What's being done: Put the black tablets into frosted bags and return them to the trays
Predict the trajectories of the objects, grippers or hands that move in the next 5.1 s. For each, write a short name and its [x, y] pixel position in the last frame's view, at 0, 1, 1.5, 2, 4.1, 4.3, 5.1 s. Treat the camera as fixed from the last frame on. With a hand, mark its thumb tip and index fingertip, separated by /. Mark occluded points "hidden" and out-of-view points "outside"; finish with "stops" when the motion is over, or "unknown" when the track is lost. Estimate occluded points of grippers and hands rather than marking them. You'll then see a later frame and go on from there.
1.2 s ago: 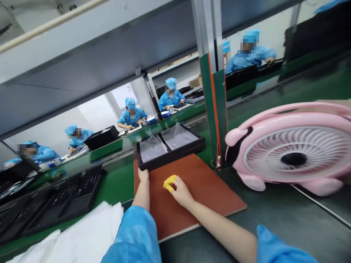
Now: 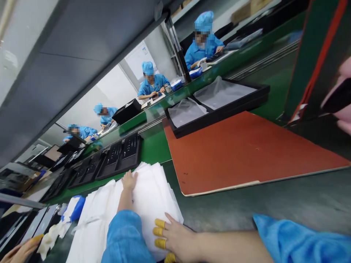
black two-slot tray: [120, 157] [120, 157] [120, 157] [120, 157] [241, 195] [236, 194] [244, 192]
frosted bag: hidden hidden hidden hidden outside [181, 262] [153, 209]
left hand: [136, 173]/[132, 171] [148, 190]/[145, 180] [144, 176]/[144, 177] unknown
right hand: outside/[156, 247] outside/[158, 258] [158, 247]/[157, 237] [159, 237]/[158, 231] unknown

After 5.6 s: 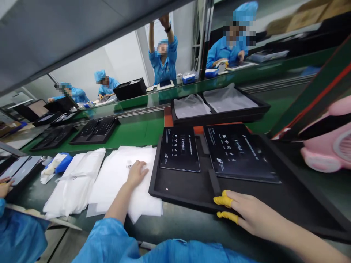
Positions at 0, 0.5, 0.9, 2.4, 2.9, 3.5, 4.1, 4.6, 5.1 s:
black two-slot tray: [218, 175] [224, 175] [224, 171] [224, 175] stops
black tablet: [237, 152] [237, 152] [237, 152] [257, 145] [299, 140] [210, 172] [209, 168] [202, 165] [196, 165]
frosted bag: [133, 178] [125, 178] [123, 173] [124, 174] [122, 174] [142, 179] [154, 131] [154, 137] [173, 156]
left hand: [145, 169]/[145, 166] [142, 195]/[139, 182] [141, 171]/[141, 171] [143, 164]/[142, 168] [133, 163]/[136, 168] [164, 164]/[163, 171] [195, 175]/[193, 184] [215, 162]/[208, 173] [279, 208]/[270, 218]
right hand: [224, 211]/[219, 207] [237, 212]/[228, 206] [236, 211]/[226, 206] [231, 119]/[241, 113] [309, 119]/[335, 113] [273, 186]/[264, 178] [270, 172]/[256, 168] [273, 171]/[256, 170] [256, 168]/[247, 174]

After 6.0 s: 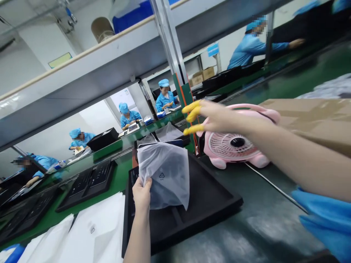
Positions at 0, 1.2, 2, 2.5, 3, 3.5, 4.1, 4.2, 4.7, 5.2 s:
black tablet: [163, 174] hidden [195, 186] stops
black tablet: [134, 180] [134, 180] [145, 189] [142, 183] [156, 159] [165, 181] [153, 199] [151, 200] [153, 193] [132, 209]
frosted bag: [163, 175] hidden [198, 187] stops
frosted bag: [96, 234] [96, 234] [95, 238] [94, 235] [122, 222] [135, 215] [126, 211] [124, 207] [122, 189] [119, 209]
right hand: [185, 133]/[185, 124] [146, 153]/[148, 149] [135, 173]/[137, 165] [129, 167]/[134, 163] [169, 147]/[176, 146] [179, 172]/[181, 170] [164, 192]/[168, 191] [161, 195]/[164, 194] [162, 183]/[165, 180] [144, 193]/[148, 196]

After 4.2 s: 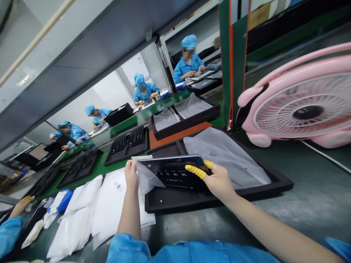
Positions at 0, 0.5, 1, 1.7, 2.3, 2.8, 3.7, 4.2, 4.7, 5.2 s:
black two-slot tray: [204, 172] [204, 172] [204, 172] [204, 172] [204, 172] [204, 172] [197, 173] [164, 117] [182, 111] [181, 111]
black tablet: [175, 173] [176, 166] [155, 179] [155, 159] [163, 164] [166, 172] [164, 117] stops
frosted bag: [147, 177] [145, 161] [144, 178] [154, 160] [162, 164] [166, 172] [164, 117] stops
left hand: [136, 161]/[136, 167] [163, 172]/[162, 179] [175, 171]/[174, 173] [138, 157]/[138, 157] [144, 152]/[145, 152] [145, 149]/[147, 149] [150, 191]/[150, 192] [131, 137]/[131, 138] [150, 127]/[150, 128] [153, 142]/[149, 143]
right hand: [188, 169]/[190, 169] [188, 157]/[190, 155] [168, 166]/[171, 169] [170, 143]/[176, 139] [162, 134]/[164, 129] [185, 143]/[186, 138] [268, 172]/[270, 168] [206, 104]/[207, 100] [197, 101]/[200, 97] [172, 160]/[171, 162]

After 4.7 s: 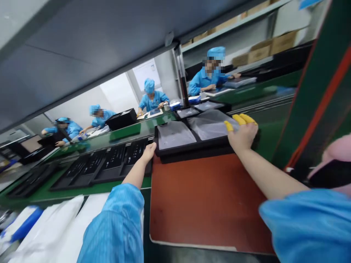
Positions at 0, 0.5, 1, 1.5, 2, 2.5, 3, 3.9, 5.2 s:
black two-slot tray: [123, 161] [122, 164] [111, 175] [129, 219] [222, 239] [228, 237] stops
black tablet: [137, 152] [137, 152] [137, 152] [137, 152] [137, 152] [137, 152] [137, 152] [224, 202] outside
frosted bag: [82, 261] [82, 261] [82, 261] [82, 261] [82, 261] [89, 262] [110, 245] [142, 253] outside
left hand: [154, 146]/[154, 146] [155, 165]/[149, 164] [117, 180]/[119, 181] [95, 224]/[99, 216] [121, 261]/[123, 261] [120, 239]/[120, 239] [119, 234]/[117, 245] outside/[152, 259] [147, 250]/[145, 260]
right hand: [226, 125]/[229, 120] [180, 210]/[178, 211] [186, 197]/[186, 199] [156, 221]/[154, 218] unknown

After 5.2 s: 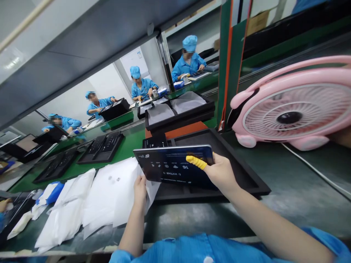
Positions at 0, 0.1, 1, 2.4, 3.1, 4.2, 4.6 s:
black tablet: [175, 166] [172, 171] hidden [211, 160] [211, 170] stops
black tablet: [155, 142] [155, 142] [155, 142] [155, 142] [156, 159] [152, 136] [170, 148]
frosted bag: [144, 190] [142, 188] [166, 163] [211, 161] [210, 171] stops
left hand: [146, 174]/[146, 179] [139, 171]/[140, 177] [208, 166]/[205, 174] [182, 159]/[178, 150] [139, 176]/[138, 176] [131, 169]/[131, 172] [130, 171]/[126, 173]
right hand: [188, 160]/[190, 157] [186, 169]/[189, 164] unknown

